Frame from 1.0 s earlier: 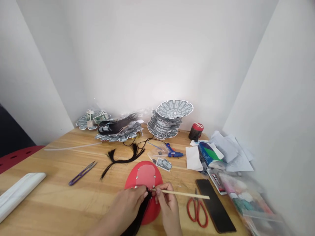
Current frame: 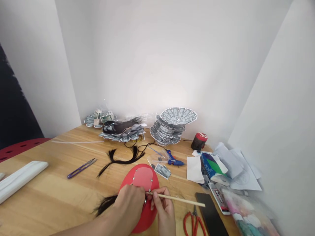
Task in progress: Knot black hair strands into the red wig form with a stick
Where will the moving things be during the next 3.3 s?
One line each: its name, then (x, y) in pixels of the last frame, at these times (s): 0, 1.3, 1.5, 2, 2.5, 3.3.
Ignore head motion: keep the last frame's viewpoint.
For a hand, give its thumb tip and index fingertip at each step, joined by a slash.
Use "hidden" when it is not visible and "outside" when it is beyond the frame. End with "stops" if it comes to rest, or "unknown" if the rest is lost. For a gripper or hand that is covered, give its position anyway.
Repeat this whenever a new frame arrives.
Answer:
coiled bundle of black hair strands: (108, 203) (111, 221) (110, 221) (111, 219) (112, 219) hidden
left hand: (134, 199)/(140, 201) (130, 190)/(137, 198) stops

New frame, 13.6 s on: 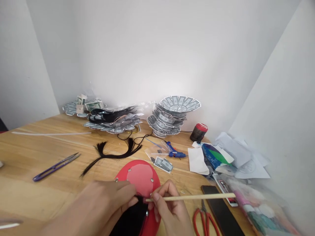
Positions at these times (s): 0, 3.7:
thin wooden stick: (191, 197) (186, 193)
left hand: (127, 196)/(129, 213) (115, 188)/(122, 205)

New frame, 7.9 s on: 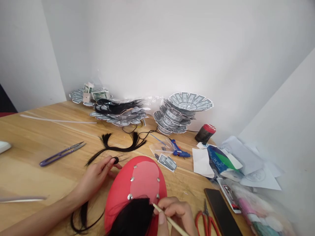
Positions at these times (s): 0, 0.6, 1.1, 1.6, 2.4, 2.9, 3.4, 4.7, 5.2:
thin wooden stick: hidden hidden (172, 224) (173, 225) (173, 225) (173, 226) (173, 227) (205, 205) (202, 204)
coiled bundle of black hair strands: (85, 207) (84, 208) (84, 208) (84, 207) (85, 207) (86, 206) (85, 206) hidden (100, 179)
left hand: (117, 159)/(119, 168) (118, 159)/(120, 168) (117, 159)/(119, 167) (117, 160)/(119, 167) (118, 160)/(119, 167) (118, 160)/(119, 167) (117, 159)/(119, 167) (139, 192)/(139, 206) (133, 205)/(136, 220)

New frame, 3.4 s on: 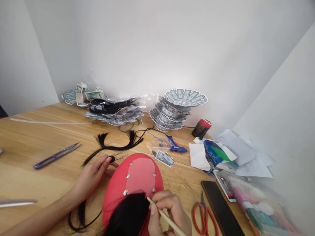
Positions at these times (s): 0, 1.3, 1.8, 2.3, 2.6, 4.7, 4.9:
thin wooden stick: (168, 220) (198, 197) (195, 196) (190, 188) (189, 188) (197, 200) (197, 200)
coiled bundle of black hair strands: (82, 206) hidden (94, 178) (86, 180) (82, 181) hidden hidden
left hand: (113, 159)/(116, 166) (134, 189)/(136, 202) (129, 202)/(131, 216) unknown
right hand: (155, 200)/(154, 211) (160, 188)/(159, 198) (160, 188)/(159, 198) (162, 185)/(159, 195) (162, 186)/(159, 195) (162, 191)/(160, 197) (162, 193)/(158, 199)

